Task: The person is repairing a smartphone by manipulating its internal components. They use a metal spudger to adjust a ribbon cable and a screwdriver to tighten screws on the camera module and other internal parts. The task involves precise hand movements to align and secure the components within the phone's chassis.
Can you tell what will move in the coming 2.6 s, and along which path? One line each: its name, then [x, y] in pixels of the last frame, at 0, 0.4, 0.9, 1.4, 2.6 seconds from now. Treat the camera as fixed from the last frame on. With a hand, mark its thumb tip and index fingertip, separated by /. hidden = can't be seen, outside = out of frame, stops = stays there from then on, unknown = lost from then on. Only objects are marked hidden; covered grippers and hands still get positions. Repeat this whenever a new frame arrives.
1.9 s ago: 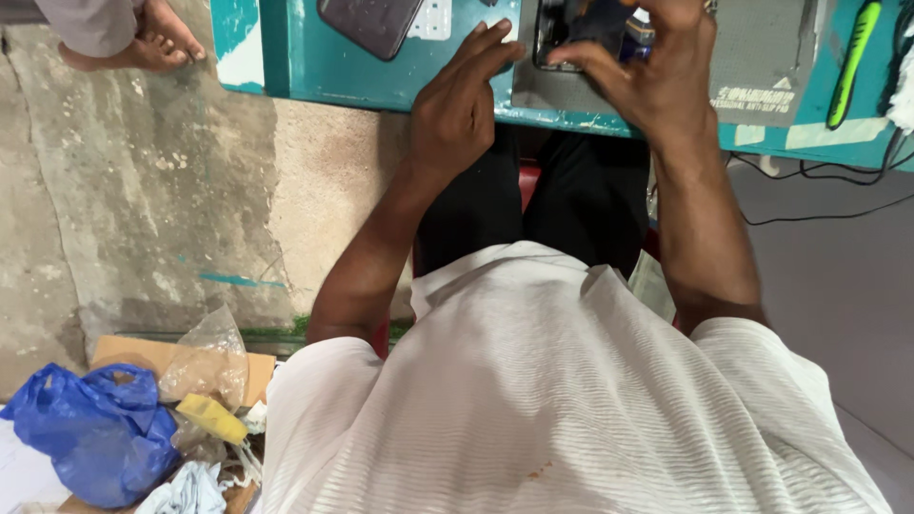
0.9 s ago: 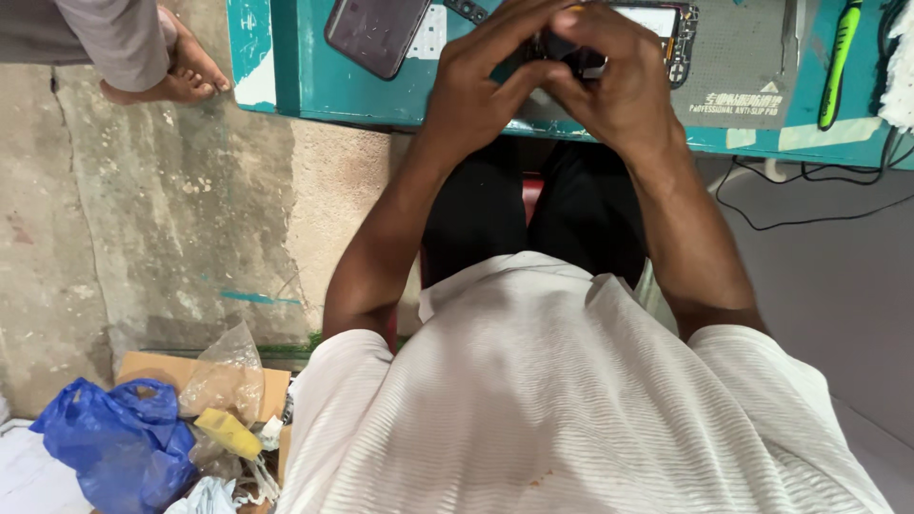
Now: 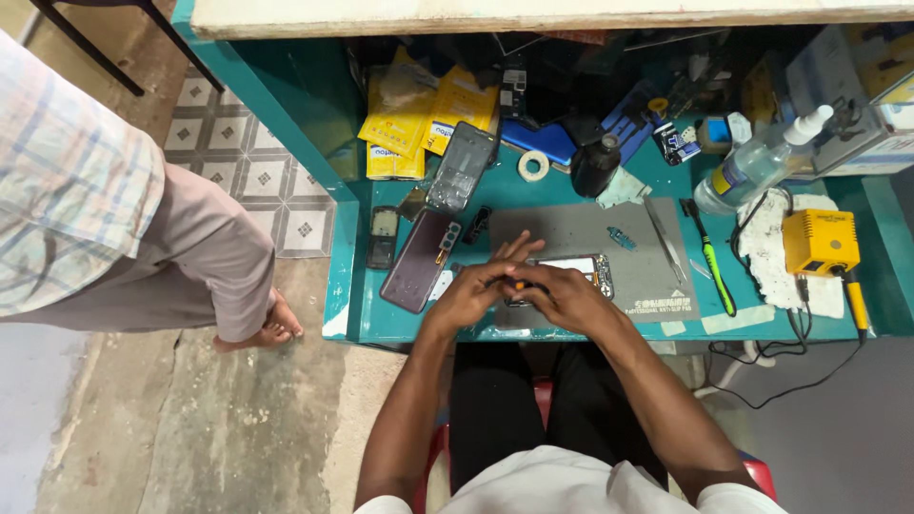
black and orange screwdriver: [517, 287] [540, 271] [546, 248] [531, 254] [540, 254]
left hand: [516, 287]/[536, 257] [586, 406]/[633, 379] [522, 394]/[539, 369] [485, 384]/[486, 374] [534, 257]/[532, 256]
right hand: [512, 294]/[505, 260] [523, 273]/[527, 239] [517, 255]/[548, 219] [496, 260]/[516, 230] [526, 248]/[535, 242]

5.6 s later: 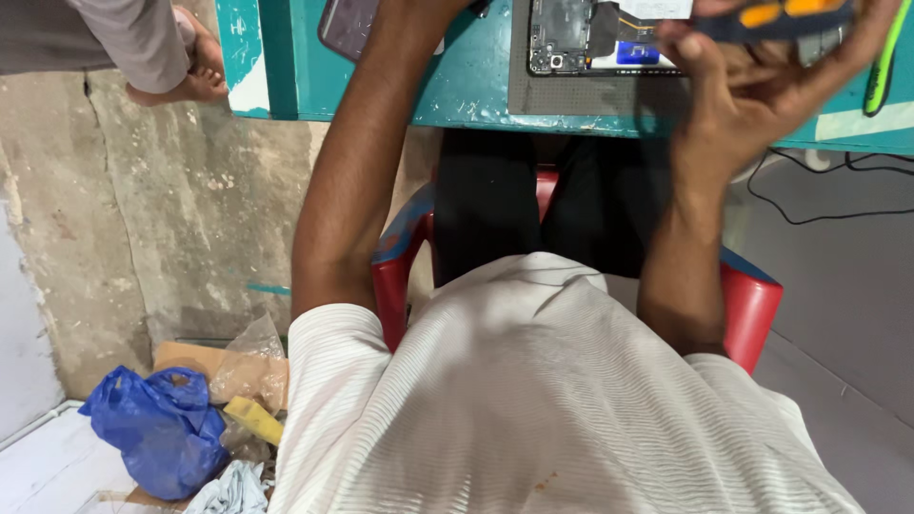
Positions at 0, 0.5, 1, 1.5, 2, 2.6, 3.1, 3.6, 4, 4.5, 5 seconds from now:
black and orange screwdriver: [764, 19] [784, 101] [755, 110] [753, 118] [733, 117] [680, 199] [646, 213] [640, 215] [664, 189] [625, 63] [574, 49]
right hand: [687, 41]/[847, 26] [726, 98]/[859, 102] [730, 109]/[743, 111] [720, 111]/[792, 105] [670, 123]/[827, 116] [623, 188]/[698, 167] [589, 200]/[647, 173] [584, 201]/[619, 172] [610, 180]/[689, 182] [582, 66]/[708, 54] [540, 38]/outside

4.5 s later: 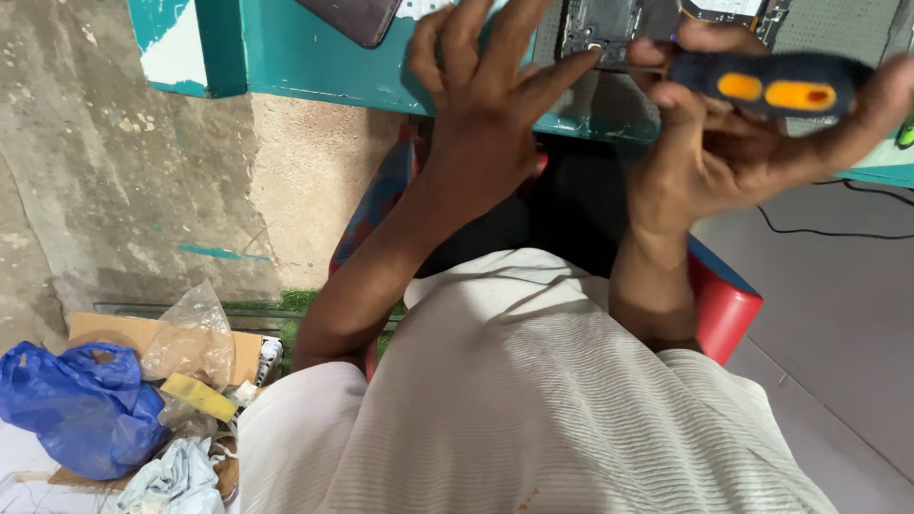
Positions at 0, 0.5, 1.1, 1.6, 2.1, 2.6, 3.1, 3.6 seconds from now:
black and orange screwdriver: [745, 81] [700, 60] [737, 49] [788, 103] [818, 124] [805, 157] [745, 196] [739, 163]
left hand: [522, 93]/[586, 53] [505, 91]/[572, 50] [525, 64]/[567, 30] [566, 61]/[553, 60] [533, 68]/[525, 64] [565, 120]/[580, 108] [581, 134]/[563, 70] [583, 130]/[582, 74]
right hand: [672, 68]/[890, 105] [634, 23]/[864, 11] [658, 39]/[863, 48] [709, 89]/outside [739, 99]/outside [731, 136]/outside [679, 156]/[886, 231] [672, 138]/[886, 193]

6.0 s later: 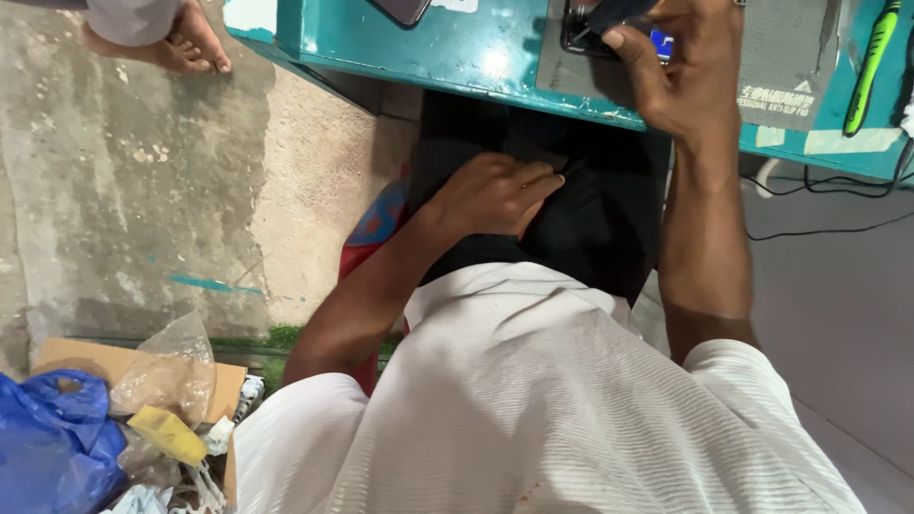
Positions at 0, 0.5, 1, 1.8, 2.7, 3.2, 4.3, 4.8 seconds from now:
black and orange screwdriver: [617, 13] outside outside [615, 1] [628, 4] [651, 7] [647, 12] [661, 8]
left hand: [540, 195]/[555, 180] [539, 190]/[550, 171] [536, 187]/[548, 166] [530, 187]/[541, 167] [604, 12]/outside [634, 39]/outside [645, 49]/[639, 10] [563, 69]/outside
right hand: [598, 40]/outside [572, 65]/outside [580, 70]/outside [560, 78]/outside [611, 46]/outside [591, 67]/outside [627, 38]/outside [631, 21]/outside

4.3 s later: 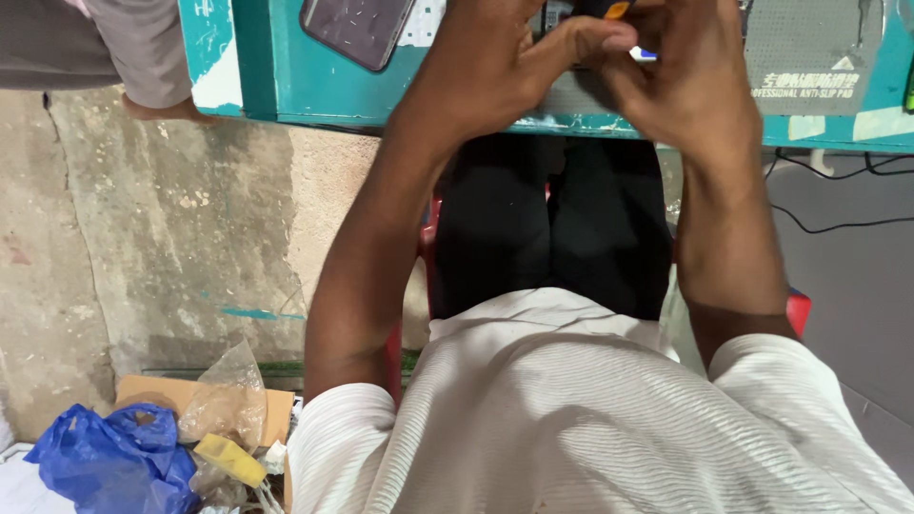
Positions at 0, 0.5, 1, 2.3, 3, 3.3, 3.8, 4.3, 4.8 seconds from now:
black and orange screwdriver: [607, 9] [613, 7] [610, 1] [571, 1] outside outside outside outside outside
small black camera module cover: hidden hidden hidden outside outside [477, 1] [570, 70] [598, 97] [584, 88]
left hand: [615, 45]/[606, 3] [542, 72]/outside [551, 76]/outside [540, 80]/outside outside outside [574, 43]/[582, 12] [569, 98]/[585, 65] [544, 75]/[548, 23]
right hand: [602, 32]/outside [599, 16]/outside [564, 30]/outside [570, 40]/outside outside outside outside [596, 92]/[605, 66] [603, 63]/[602, 49]

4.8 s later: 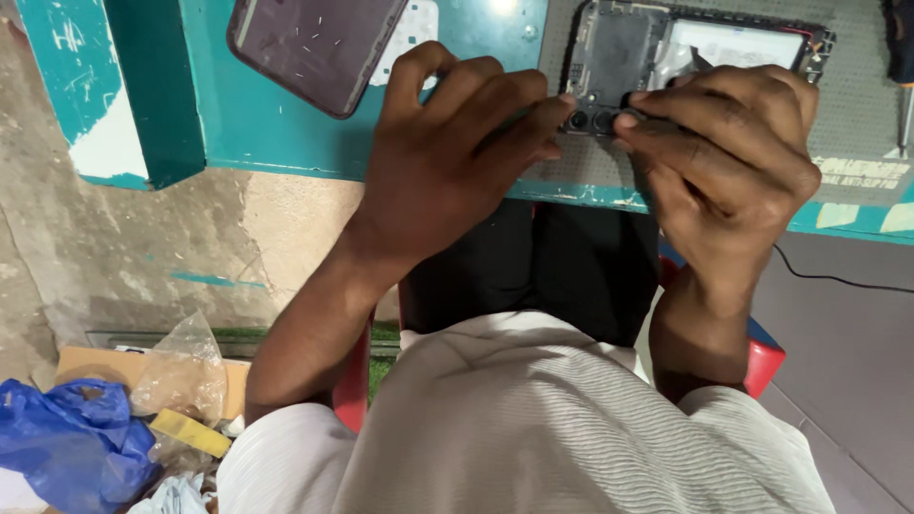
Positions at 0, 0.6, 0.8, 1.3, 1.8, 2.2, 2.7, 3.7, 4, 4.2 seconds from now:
small black camera module cover: [594, 120] [611, 127] [610, 127] [605, 120] [617, 120] [605, 120] [603, 112] [613, 106] [607, 122] [606, 124]
left hand: [548, 153]/[563, 101] [532, 125]/[566, 85] [540, 127]/[564, 83] [555, 133]/[561, 109] [542, 139]/[569, 111] [552, 149]/[549, 136] [539, 136]/[547, 126] [567, 171]/[563, 126] [554, 158]/[548, 139] [552, 154]/[542, 144]
right hand: [624, 136]/[625, 124] [602, 144]/[615, 124] [603, 146]/[614, 123] [603, 130]/[603, 124] [607, 141]/[632, 121] [598, 149]/[620, 136] [610, 149]/[634, 130] [601, 169]/[617, 121] [599, 165]/[603, 123] [602, 163]/[603, 126]

